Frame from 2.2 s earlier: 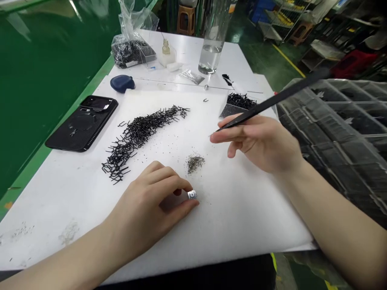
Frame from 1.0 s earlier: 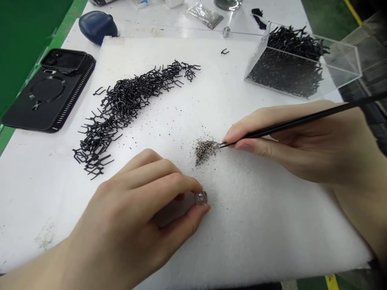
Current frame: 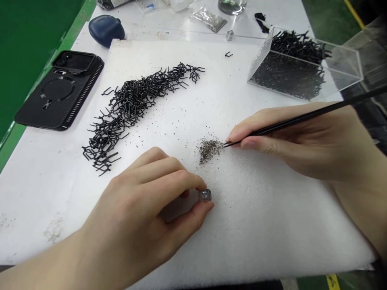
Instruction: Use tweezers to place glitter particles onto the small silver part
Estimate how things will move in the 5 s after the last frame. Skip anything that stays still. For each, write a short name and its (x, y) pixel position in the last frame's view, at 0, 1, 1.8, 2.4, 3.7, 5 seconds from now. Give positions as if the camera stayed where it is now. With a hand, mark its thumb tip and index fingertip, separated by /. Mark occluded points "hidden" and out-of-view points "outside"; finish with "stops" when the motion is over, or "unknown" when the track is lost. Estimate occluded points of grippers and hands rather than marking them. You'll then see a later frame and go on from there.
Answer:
black tweezers: (304, 118) (300, 114) (290, 131) (269, 164) (271, 159) (268, 162)
right hand: (236, 146)/(230, 142) (237, 144)/(231, 140) (242, 157)/(236, 156) (234, 192)/(221, 188) stops

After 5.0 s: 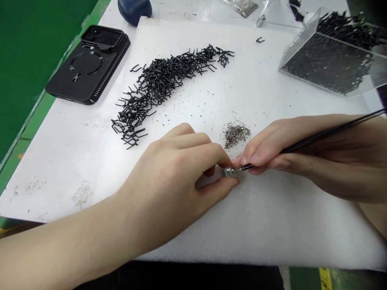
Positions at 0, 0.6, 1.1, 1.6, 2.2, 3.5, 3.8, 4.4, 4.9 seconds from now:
black tweezers: (316, 138) (316, 136) (316, 137) (314, 138) (348, 97) (325, 136) (323, 138) (322, 138) (327, 136)
left hand: (230, 173)/(227, 172) (229, 171)/(226, 171) (232, 172)/(226, 170) (231, 175)/(228, 173) (222, 175)/(235, 171) (229, 173)/(232, 175) (226, 173)/(231, 175) (227, 173)/(230, 175) (229, 174)/(234, 172)
right hand: (264, 172)/(258, 163) (263, 167)/(257, 161) (266, 171)/(259, 164) (263, 171)/(261, 164) (275, 131)/(270, 128) (265, 172)/(264, 164) (267, 174)/(262, 166) (264, 171)/(260, 165) (267, 167)/(262, 163)

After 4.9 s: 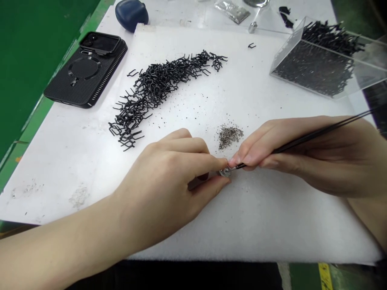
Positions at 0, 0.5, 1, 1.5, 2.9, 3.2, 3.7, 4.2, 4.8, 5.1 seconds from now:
black tweezers: (310, 136) (290, 130) (305, 138) stops
small silver metal part: (224, 172) (224, 171) (221, 174) (218, 174) (231, 133) (231, 134) (231, 139) (230, 141) (232, 154) (234, 155)
small black U-shaped piece: hidden hidden hidden (201, 61) (258, 115) (263, 134) (255, 142) (249, 148) (258, 158) (257, 161)
left hand: (223, 174)/(228, 172) (218, 174)/(230, 167) (218, 179)/(223, 173) (222, 182)/(227, 176) (235, 156)/(242, 124) (235, 159)/(241, 122) (240, 160)/(243, 127) unknown
right hand: (258, 166)/(251, 162) (293, 120)/(280, 119) (243, 96)/(230, 100) (210, 70)/(213, 69) unknown

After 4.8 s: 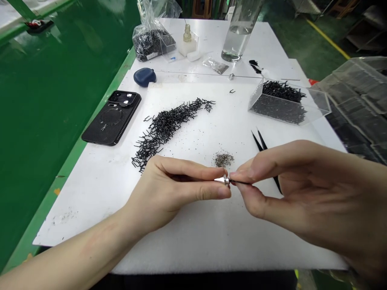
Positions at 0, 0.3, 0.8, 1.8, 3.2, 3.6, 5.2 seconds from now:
small silver metal part: (223, 180) (224, 181) (222, 179) (227, 187) (228, 199) (228, 199) hidden
small black U-shaped piece: (239, 182) (239, 184) (239, 180) (253, 154) (252, 155) (250, 162) hidden
left hand: (226, 194)/(225, 174) (229, 195)/(227, 177) (228, 192)/(225, 174) (240, 200)/(244, 183) (216, 198)/(246, 161) (207, 186)/(243, 163) unknown
right hand: (235, 184)/(247, 180) (239, 181)/(249, 184) (234, 183)/(246, 182) (248, 160)/(267, 142) (244, 162)/(264, 144) (242, 169)/(259, 159) (317, 92)/(307, 90)

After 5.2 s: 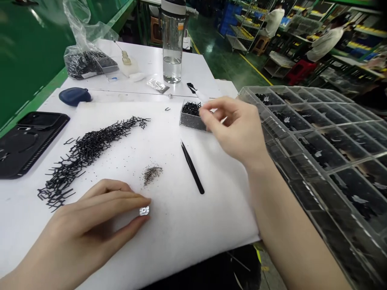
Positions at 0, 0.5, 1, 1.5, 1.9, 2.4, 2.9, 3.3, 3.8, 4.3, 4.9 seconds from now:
black tweezers: (193, 168) (196, 170) (182, 131) (187, 149) (186, 152) (186, 150) (175, 161) (173, 168) stops
right hand: (203, 118)/(200, 115) (187, 160)/(180, 151) (173, 144)/(161, 149) (162, 170)/(156, 169) (161, 173)/(157, 170) (160, 172)/(158, 171) (151, 189)/(146, 192) (156, 194)/(146, 194) (156, 194)/(146, 194) (156, 193)/(148, 194) (153, 193)/(148, 194)

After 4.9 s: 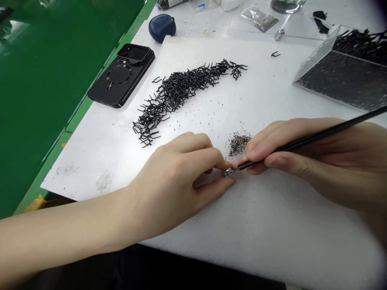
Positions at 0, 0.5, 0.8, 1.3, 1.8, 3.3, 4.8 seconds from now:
black tweezers: (314, 136) (309, 139) (311, 141) (311, 139) (311, 136) (310, 139) (352, 111)
right hand: (257, 163)/(254, 162) (256, 165)/(253, 164) (257, 166)/(253, 167) (264, 165)/(256, 165) (261, 163)/(253, 160) (261, 166)/(251, 166) (278, 142)/(270, 142)

